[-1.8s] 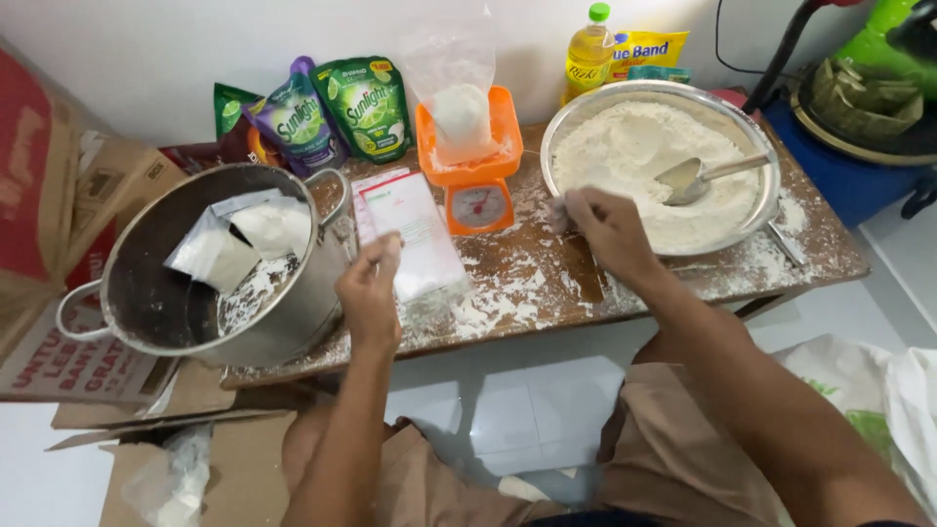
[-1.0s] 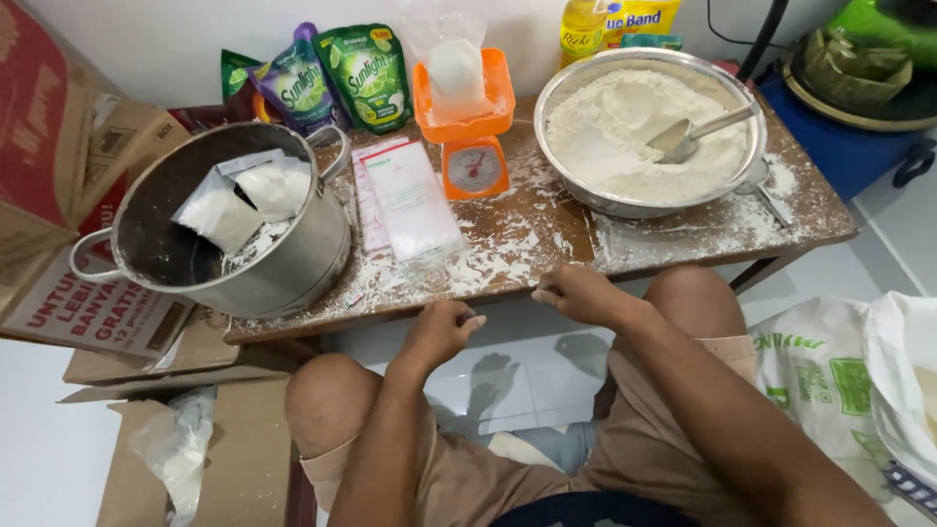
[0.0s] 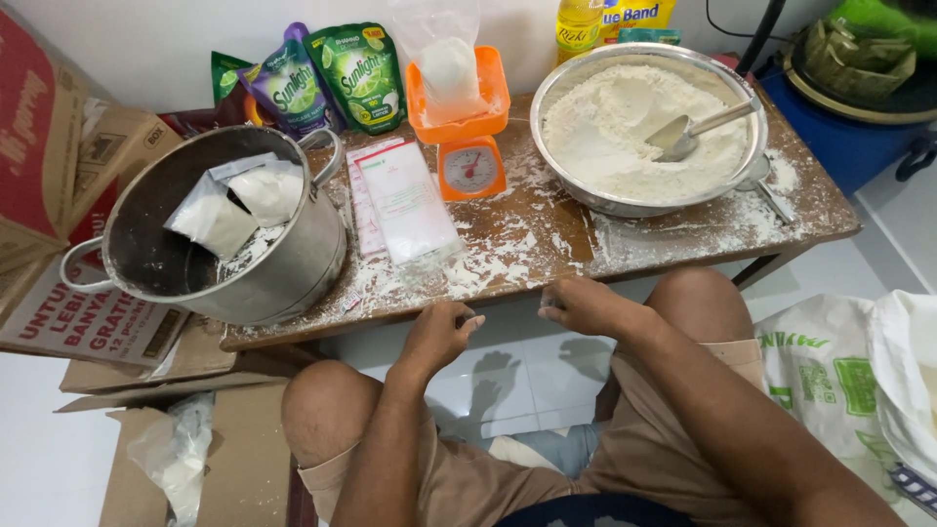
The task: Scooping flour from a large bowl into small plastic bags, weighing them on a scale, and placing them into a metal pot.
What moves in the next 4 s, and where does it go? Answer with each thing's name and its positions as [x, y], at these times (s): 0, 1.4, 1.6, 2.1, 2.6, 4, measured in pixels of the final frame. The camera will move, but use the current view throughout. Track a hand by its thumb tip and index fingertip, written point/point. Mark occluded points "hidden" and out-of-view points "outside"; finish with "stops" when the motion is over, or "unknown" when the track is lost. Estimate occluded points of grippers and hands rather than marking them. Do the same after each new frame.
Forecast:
small clear plastic bag of flour: [447, 64] [447, 64] [447, 64] [440, 61] [439, 66] [465, 122]
left hand: [476, 324]/[472, 319] [430, 198]/[431, 196] [387, 95]/[388, 99] [408, 15]/[369, 9] [400, 11]/[402, 16] [432, 67]/[438, 71]
right hand: [544, 312]/[550, 309] [504, 137]/[505, 154] [490, 48]/[492, 58] outside outside/[440, 13] [478, 59]/[468, 64]

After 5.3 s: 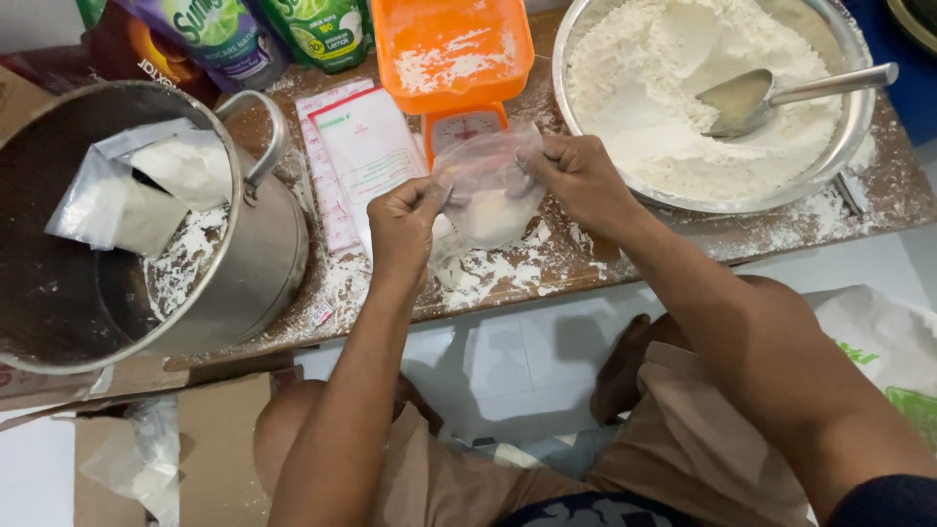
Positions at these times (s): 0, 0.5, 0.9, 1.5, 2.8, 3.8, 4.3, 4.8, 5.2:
left hand: [446, 185]/[449, 185] [469, 184]/[472, 173] [448, 172]/[455, 172] [459, 188]/[457, 201] [466, 198]/[459, 185] [507, 231]/[447, 255] [464, 192]/[472, 213] [457, 189]/[461, 198] [439, 184]/[447, 198]
right hand: [524, 150]/[519, 183] [517, 182]/[510, 197] [531, 168]/[512, 179] [528, 184]/[504, 185] [533, 182]/[512, 179] [511, 223]/[495, 203] [507, 189]/[509, 215] [517, 162]/[503, 178] [516, 175]/[508, 182]

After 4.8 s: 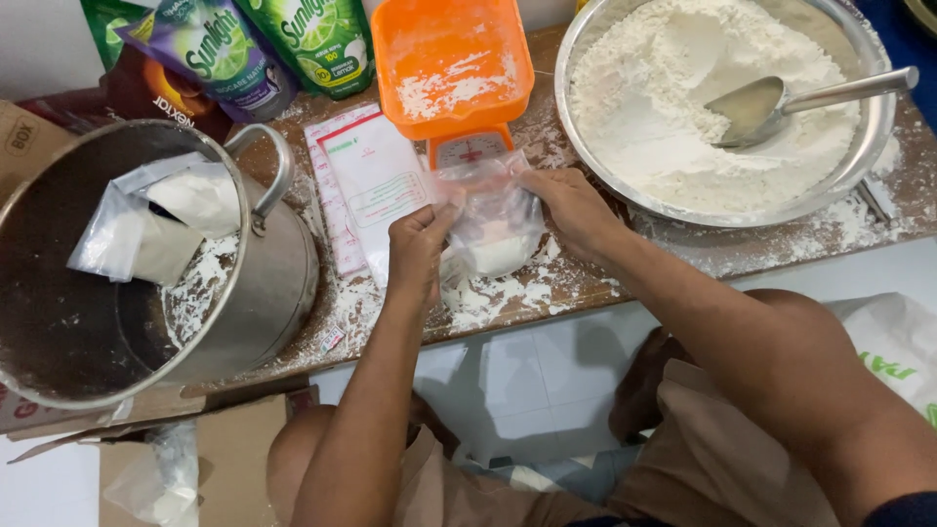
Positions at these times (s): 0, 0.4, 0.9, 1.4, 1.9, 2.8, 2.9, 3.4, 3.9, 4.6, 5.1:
left hand: [459, 209]/[463, 218] [442, 203]/[450, 217] [459, 214]/[453, 226] [464, 229]/[456, 220] [447, 231]/[454, 214] [456, 229]/[450, 225] [460, 231]/[440, 224] [462, 237]/[450, 232] [460, 235]/[452, 226] [447, 230]/[449, 214] [436, 232]/[447, 215]
right hand: [518, 180]/[505, 196] [519, 191]/[512, 198] [508, 208]/[502, 207] [517, 207]/[505, 201] [520, 199]/[504, 193] [511, 216]/[512, 210] [512, 217]/[513, 210] [515, 218]/[511, 191] [514, 225]/[506, 209] [525, 210]/[512, 196] [524, 206]/[512, 200]

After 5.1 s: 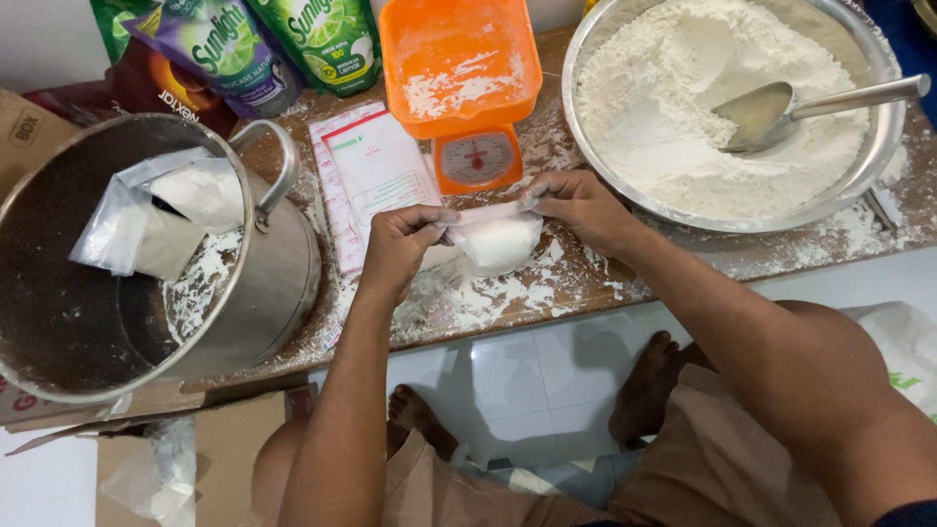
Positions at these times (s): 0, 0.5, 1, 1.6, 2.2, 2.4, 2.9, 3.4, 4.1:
left hand: [441, 230]/[452, 213] [451, 230]/[459, 228] [465, 222]/[455, 226] [467, 224]/[462, 214] [448, 234]/[460, 216] [444, 238]/[462, 225] [460, 238]/[465, 223] [458, 228]/[464, 221] [516, 282]/[493, 221]
right hand: [529, 205]/[517, 199] [526, 203]/[517, 208] [524, 208]/[523, 192] [520, 214]/[508, 196] [533, 209]/[515, 201] [533, 210]/[515, 204] [534, 212]/[523, 216] [526, 217]/[522, 211] [507, 224]/[501, 214]

